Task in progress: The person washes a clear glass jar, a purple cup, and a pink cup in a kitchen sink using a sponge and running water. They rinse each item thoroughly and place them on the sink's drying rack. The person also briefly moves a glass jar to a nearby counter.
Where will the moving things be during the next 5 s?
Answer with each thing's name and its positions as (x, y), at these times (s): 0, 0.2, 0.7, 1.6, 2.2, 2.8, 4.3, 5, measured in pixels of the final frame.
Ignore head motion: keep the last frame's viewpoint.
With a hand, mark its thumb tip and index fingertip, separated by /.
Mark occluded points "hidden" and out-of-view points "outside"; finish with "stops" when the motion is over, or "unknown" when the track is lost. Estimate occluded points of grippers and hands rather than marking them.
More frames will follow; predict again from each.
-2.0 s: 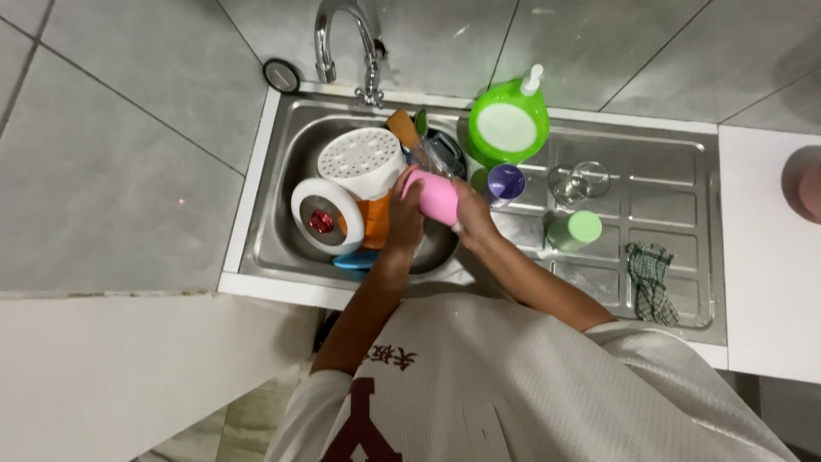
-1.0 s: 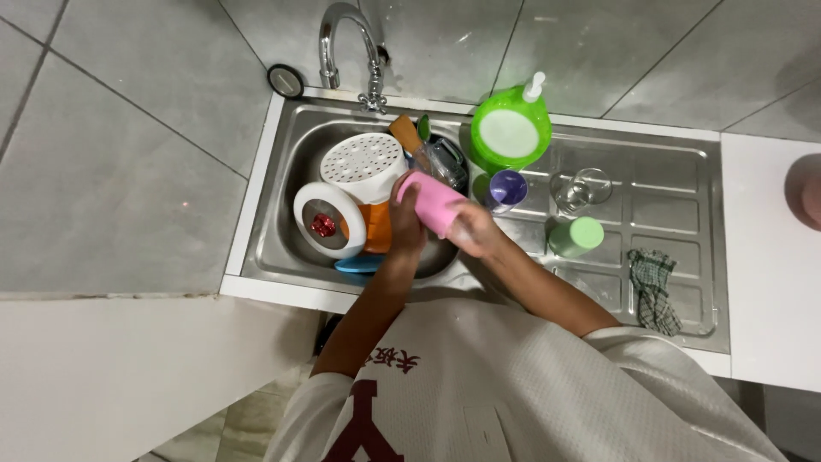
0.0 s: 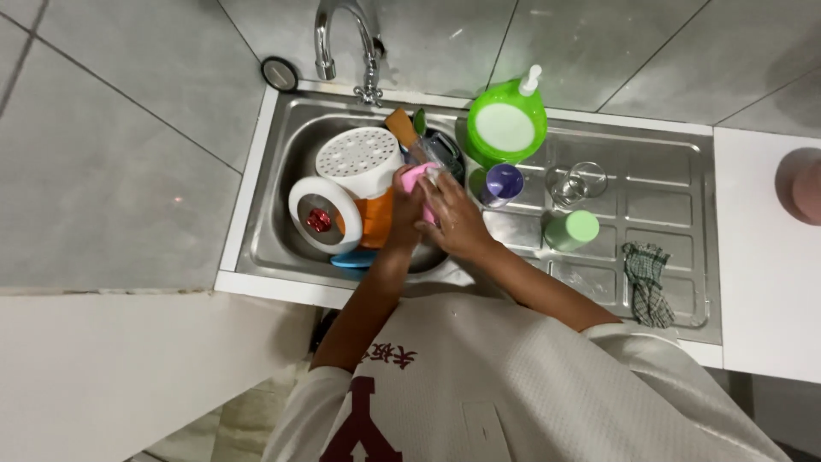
pink plastic cup: (421, 187) (424, 193) (449, 184) (430, 199) (411, 206) (416, 211) (402, 201) (373, 182)
left hand: (423, 182)/(413, 168) (409, 178)/(415, 169) (445, 204)/(420, 168) (429, 210)/(424, 199) (409, 214)/(398, 183) (396, 215)/(405, 203) (381, 188)/(412, 185) (360, 183)/(382, 175)
right hand: (428, 214)/(428, 175) (426, 227)/(434, 174) (471, 206)/(465, 168) (458, 174)/(442, 163) (533, 177)/(534, 165) (536, 160)/(553, 140) (413, 182)/(412, 186) (361, 206)/(357, 168)

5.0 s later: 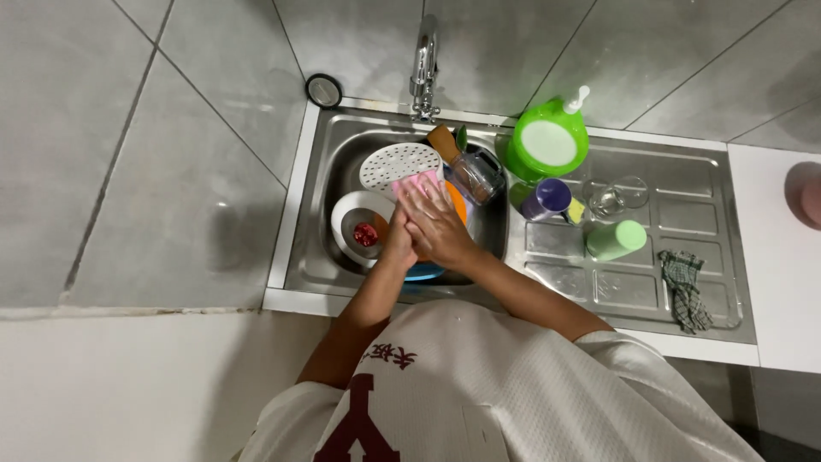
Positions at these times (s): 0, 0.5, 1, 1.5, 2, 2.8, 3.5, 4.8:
pink plastic cup: (418, 195) (418, 203) (424, 199) (440, 199) (454, 190) (447, 219) (452, 222) (435, 204)
left hand: (402, 196)/(421, 187) (412, 190)/(420, 182) (415, 194)/(402, 179) (460, 220)/(467, 184) (469, 199)/(467, 167) (430, 194)/(441, 200) (457, 230)/(453, 194) (423, 187)/(425, 180)
right hand: (410, 220)/(408, 183) (422, 215)/(422, 179) (426, 212)/(434, 176) (460, 198)/(440, 195) (467, 201)/(457, 178) (436, 213)/(437, 189) (453, 198)/(445, 190) (437, 238)/(444, 186)

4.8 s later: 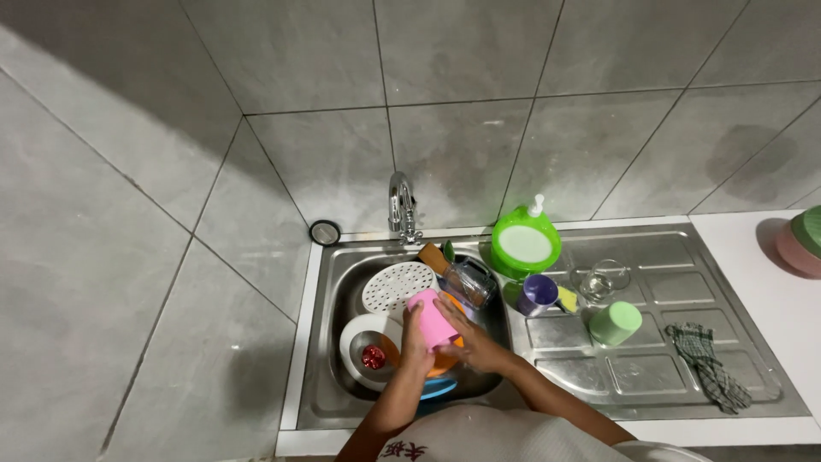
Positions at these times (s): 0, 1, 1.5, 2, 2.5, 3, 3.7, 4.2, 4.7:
pink plastic cup: (434, 318) (448, 334) (421, 321) (441, 321) (446, 323) (442, 329) (447, 323) (430, 318) (445, 330)
left hand: (421, 305)/(422, 299) (450, 325)/(444, 311) (416, 305)/(410, 299) (417, 297)/(420, 293) (425, 300)/(431, 297) (424, 305)/(427, 297) (438, 321)/(434, 302) (436, 318)/(427, 308) (453, 331)/(441, 306)
right hand: (439, 350)/(437, 301) (428, 316)/(423, 300) (431, 345)/(429, 308) (453, 315)/(438, 298) (435, 352)/(427, 329) (433, 365)/(421, 334) (450, 307)/(443, 306) (433, 322)/(424, 300) (444, 298)/(451, 305)

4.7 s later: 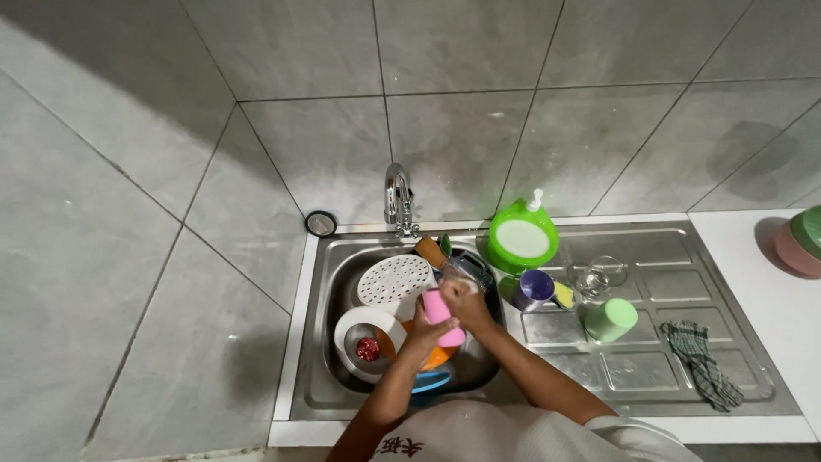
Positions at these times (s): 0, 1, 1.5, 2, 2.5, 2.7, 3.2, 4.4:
pink plastic cup: (443, 317) (419, 302) (428, 299) (428, 322) (417, 312) (414, 312) (411, 301) (406, 289)
left hand: (450, 318)/(439, 293) (431, 299)/(407, 287) (446, 300)/(411, 281) (426, 313)/(424, 304) (427, 308)/(405, 290) (425, 303)/(402, 288) (422, 292)/(399, 280) (397, 273)/(399, 267)
right hand: (442, 285)/(449, 293) (430, 303)/(431, 277) (451, 299)/(442, 288) (428, 282)/(430, 294) (403, 238)/(406, 229) (400, 236)/(403, 230) (399, 240)/(406, 238) (362, 260)/(371, 277)

